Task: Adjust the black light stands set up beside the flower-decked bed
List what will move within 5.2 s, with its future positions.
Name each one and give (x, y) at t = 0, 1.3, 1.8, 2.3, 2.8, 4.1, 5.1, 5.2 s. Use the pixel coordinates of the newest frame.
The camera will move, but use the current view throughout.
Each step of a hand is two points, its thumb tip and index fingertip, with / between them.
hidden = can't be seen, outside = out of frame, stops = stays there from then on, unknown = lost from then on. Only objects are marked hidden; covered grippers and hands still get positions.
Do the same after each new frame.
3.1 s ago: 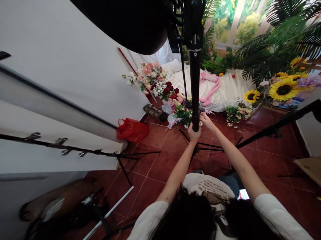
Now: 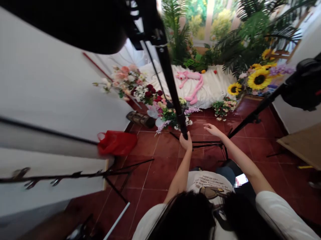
black light stand with dome reflector: (171, 83) (183, 91) stops
black light stand with red-striped studio light: (275, 95) (288, 91) (287, 91) (286, 90) (295, 78) (318, 57) (317, 58) (315, 59)
left hand: (189, 134)/(185, 133) (261, 108)/(259, 112) (261, 108)/(259, 113) (262, 116)/(259, 108) (258, 112)/(256, 109) (261, 110)/(258, 111) stops
right hand: (204, 127)/(203, 126) (257, 117)/(260, 123) (265, 116)/(266, 118) (255, 105)/(259, 103) (260, 95)/(258, 97) (259, 126)/(255, 122) (258, 124)/(259, 120) (259, 123)/(259, 121)

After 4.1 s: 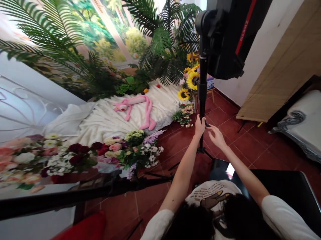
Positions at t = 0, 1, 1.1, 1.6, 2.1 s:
right hand: (209, 132)/(206, 129) (209, 129)/(208, 125) (209, 128)/(209, 125) (208, 126)/(209, 126) (208, 124)/(207, 130)

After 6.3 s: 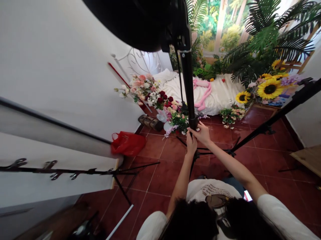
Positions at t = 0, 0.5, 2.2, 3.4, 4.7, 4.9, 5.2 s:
black light stand with dome reflector: (188, 81) (186, 66) (185, 70) (187, 73) (185, 76) (185, 101) (185, 101)
left hand: (193, 134)/(191, 129) (194, 128)/(194, 126) (193, 129)/(194, 127) (194, 129)/(194, 128) (199, 143)/(193, 139) (211, 143)/(208, 141) (250, 126)/(250, 127)
right hand: (189, 128)/(191, 128) (188, 116)/(186, 113) (192, 123)/(193, 130) unknown

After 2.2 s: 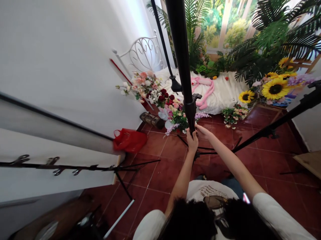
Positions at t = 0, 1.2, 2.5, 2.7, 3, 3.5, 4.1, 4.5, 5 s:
black light stand with dome reflector: (184, 70) (187, 74) (184, 76) (180, 101) stops
black light stand with red-striped studio light: (301, 108) (301, 108) (301, 108) (301, 108) (301, 108) outside outside outside outside
left hand: (193, 131)/(194, 129) (194, 131)/(194, 129) (198, 144)/(193, 140) (211, 144)/(208, 142) (253, 129)/(253, 129) (279, 121)/(275, 126) stops

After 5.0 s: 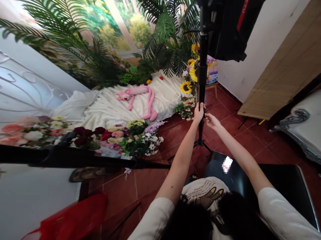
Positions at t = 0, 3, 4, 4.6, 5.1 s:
black light stand with red-striped studio light: (203, 63) (201, 89) stops

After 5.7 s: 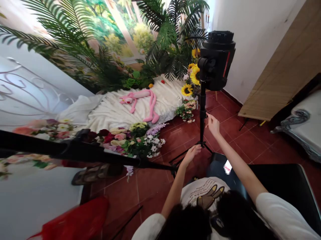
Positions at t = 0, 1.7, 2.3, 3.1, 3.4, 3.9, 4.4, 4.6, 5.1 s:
black light stand with dome reflector: (53, 149) (32, 113) (26, 115) (13, 123) outside (20, 132) (47, 132) (54, 135) (57, 136)
black light stand with red-striped studio light: (203, 90) (185, 102) stops
left hand: (199, 144)/(201, 145) (124, 162)/(136, 157) (123, 164)/(136, 160) (123, 164)/(136, 158) (122, 164)/(135, 157) (117, 166)/(133, 156) (111, 170)/(127, 154) (111, 170)/(125, 153) (116, 169)/(130, 153)
right hand: (209, 116)/(206, 114) (130, 156)/(139, 154) (133, 155)/(138, 156) (115, 143)/(114, 131) (57, 166)/(55, 132) (57, 164)/(59, 147) (104, 170)/(106, 158) (111, 170)/(113, 159) (109, 172)/(112, 159)

